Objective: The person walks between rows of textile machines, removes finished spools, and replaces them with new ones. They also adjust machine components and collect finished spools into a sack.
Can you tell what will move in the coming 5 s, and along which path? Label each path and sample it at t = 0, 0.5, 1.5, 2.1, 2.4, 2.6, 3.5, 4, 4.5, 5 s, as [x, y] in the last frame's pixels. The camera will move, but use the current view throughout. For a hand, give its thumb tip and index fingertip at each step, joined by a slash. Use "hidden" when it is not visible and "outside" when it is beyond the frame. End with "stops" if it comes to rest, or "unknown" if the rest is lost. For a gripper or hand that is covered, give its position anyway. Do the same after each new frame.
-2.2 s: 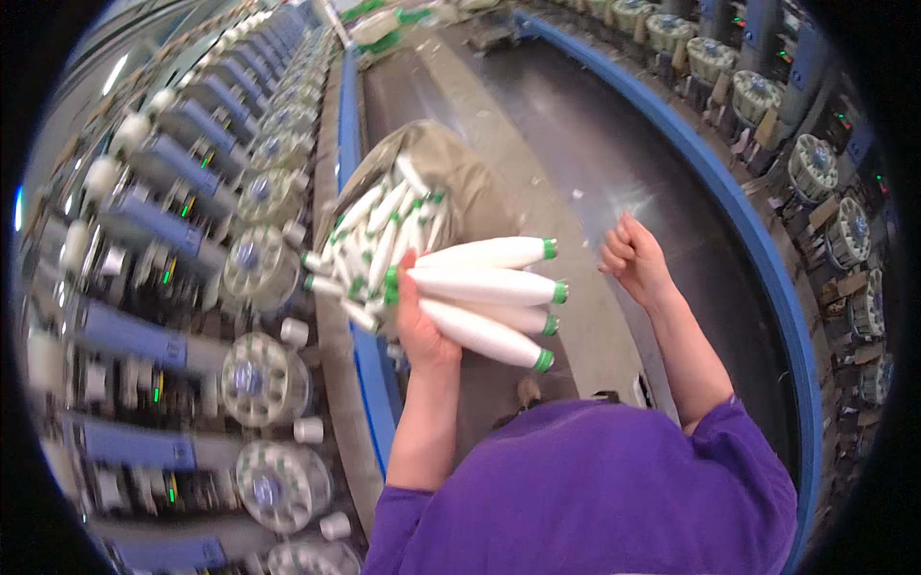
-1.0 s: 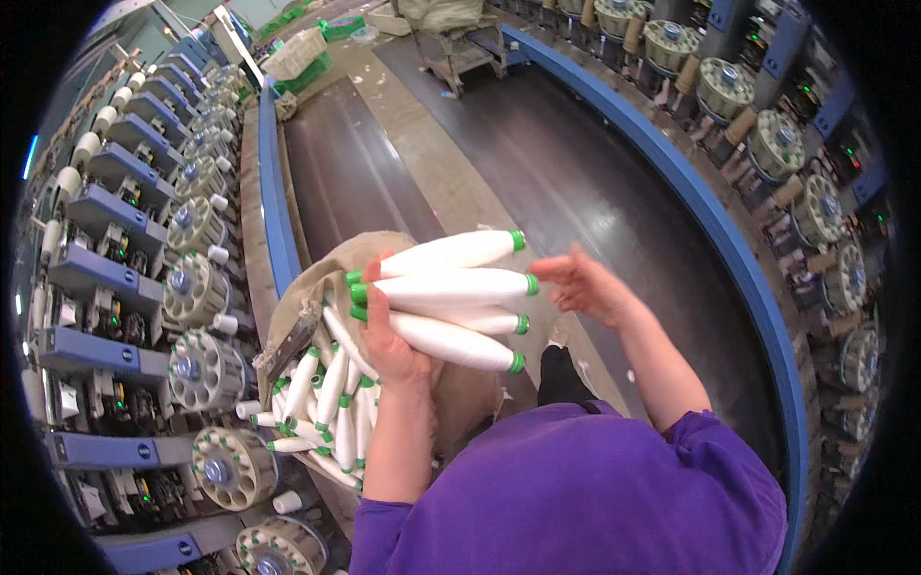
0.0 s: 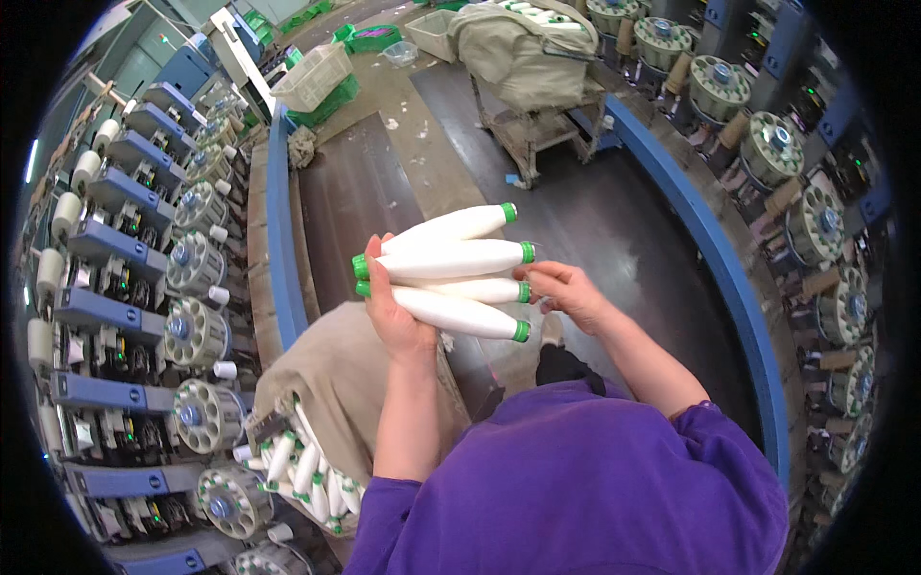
bunch of white yarn bobbins with green tips: [449, 272] [319, 132] [256, 81] [217, 103] [217, 95] [223, 96] [201, 144] [187, 137] [200, 143] [199, 144]
left hand: [366, 266]/[374, 239] [273, 161]/[275, 155] [235, 100]/[236, 103] [220, 107]/[217, 109] [223, 96]/[221, 96] [231, 99]/[230, 97] [206, 149]/[200, 154] [188, 146]/[186, 150] [212, 141]/[210, 144] [207, 147]/[206, 151]
right hand: [535, 272]/[525, 268] [429, 108]/[427, 118] [293, 71]/[294, 87] [248, 66]/[250, 68] [245, 67]/[247, 69] [243, 72]/[245, 73] [221, 111]/[222, 112] [205, 88]/[206, 88] [197, 126]/[200, 130] [205, 147]/[209, 154]

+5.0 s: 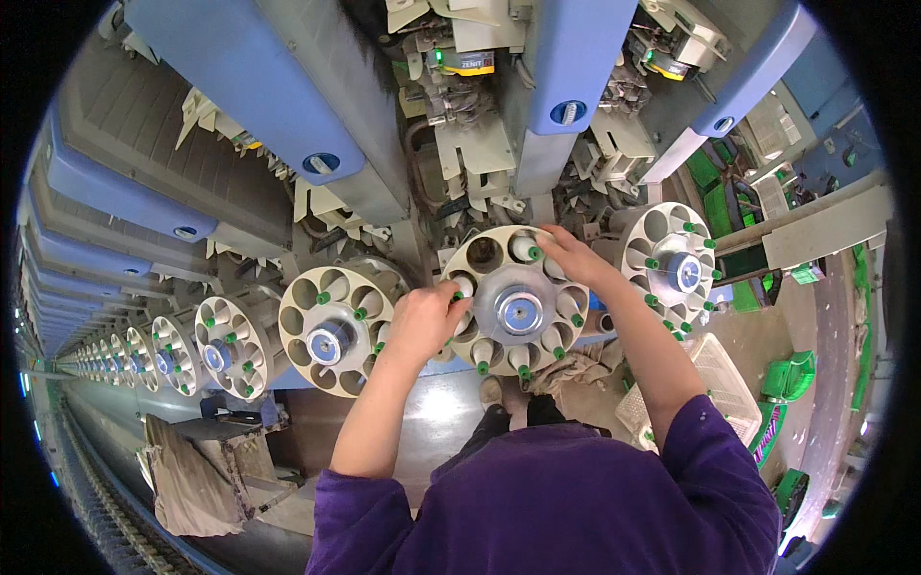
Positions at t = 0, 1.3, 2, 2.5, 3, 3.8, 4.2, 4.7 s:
cart with beige sack of yarn bobbins: [204, 474] [204, 474] [204, 474] [204, 474] [192, 476] [192, 471] [199, 470] [170, 483]
left hand: [469, 304]/[457, 295] [491, 454]/[481, 440] [362, 514]/[354, 502] [277, 522]/[276, 517] [175, 522]/[172, 521] [169, 499]/[160, 498] [178, 516]/[178, 513] [172, 520]/[172, 522]
right hand: [534, 235]/[537, 225] [522, 284]/[519, 282] [405, 492]/[406, 480] [238, 448]/[241, 440] [162, 462]/[158, 454] [163, 423]/[169, 406] [170, 396]/[176, 395] [149, 417]/[163, 426]

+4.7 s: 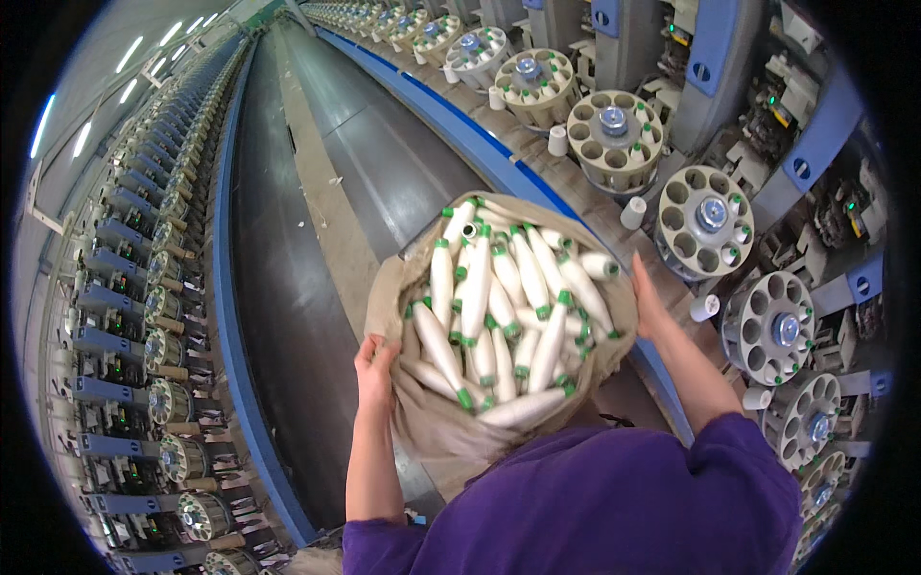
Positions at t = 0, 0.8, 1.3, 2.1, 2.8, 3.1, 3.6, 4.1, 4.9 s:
cart with beige sack of yarn bobbins: [501, 323] [507, 315] [487, 315] [487, 315] [482, 279] [480, 272] stops
bunch of white yarn bobbins with green tips: hidden [462, 293] [445, 260] [485, 413] [400, 369] [425, 371] [552, 388] [754, 453] [818, 462]
left hand: [394, 345]/[389, 347] [460, 307]/[442, 288] [465, 265]/[449, 244] [471, 386]/[468, 386] [381, 327]/[371, 334] [406, 340]/[387, 347] [488, 352]/[512, 343] [783, 406]/[784, 401] [840, 428]/[843, 411]
right hand: [634, 253]/[598, 267] [626, 295]/[635, 285] [560, 322]/[568, 297] [632, 237]/[619, 228] [539, 297]/[566, 282] [539, 303]/[553, 288] [626, 393]/[614, 382] [779, 450]/[747, 460] [825, 467]/[826, 462]

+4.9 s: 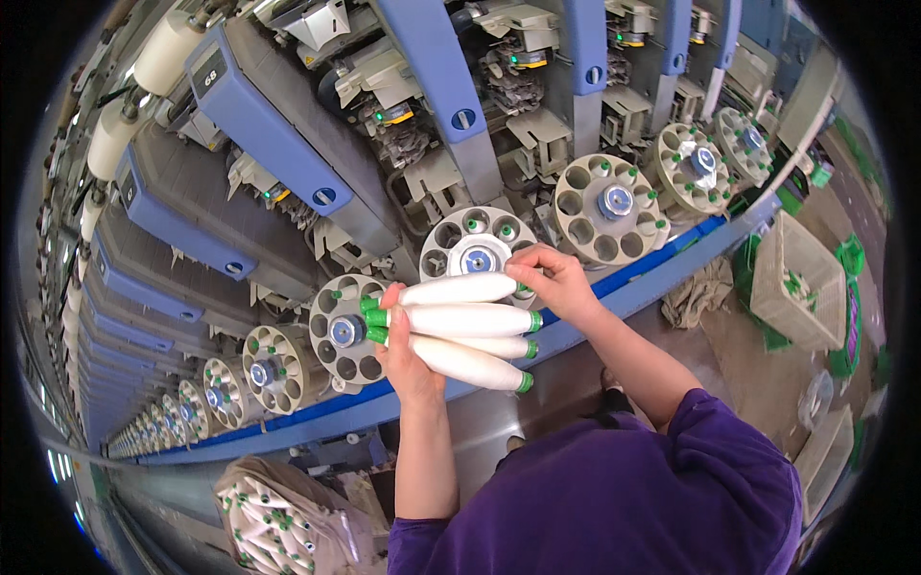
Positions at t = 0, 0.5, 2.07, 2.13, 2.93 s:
bunch of white yarn bobbins with green tips: [460, 331] [541, 249] [571, 241] [562, 245] [527, 274]
left hand: [398, 313]/[398, 287] [475, 248]/[457, 233] [519, 220]/[504, 211] [512, 223]/[499, 214] [480, 273]/[441, 255]
right hand: [516, 271]/[514, 264] [617, 223]/[596, 216] [645, 233]/[632, 244] [664, 205]/[657, 215] [634, 222]/[628, 229]

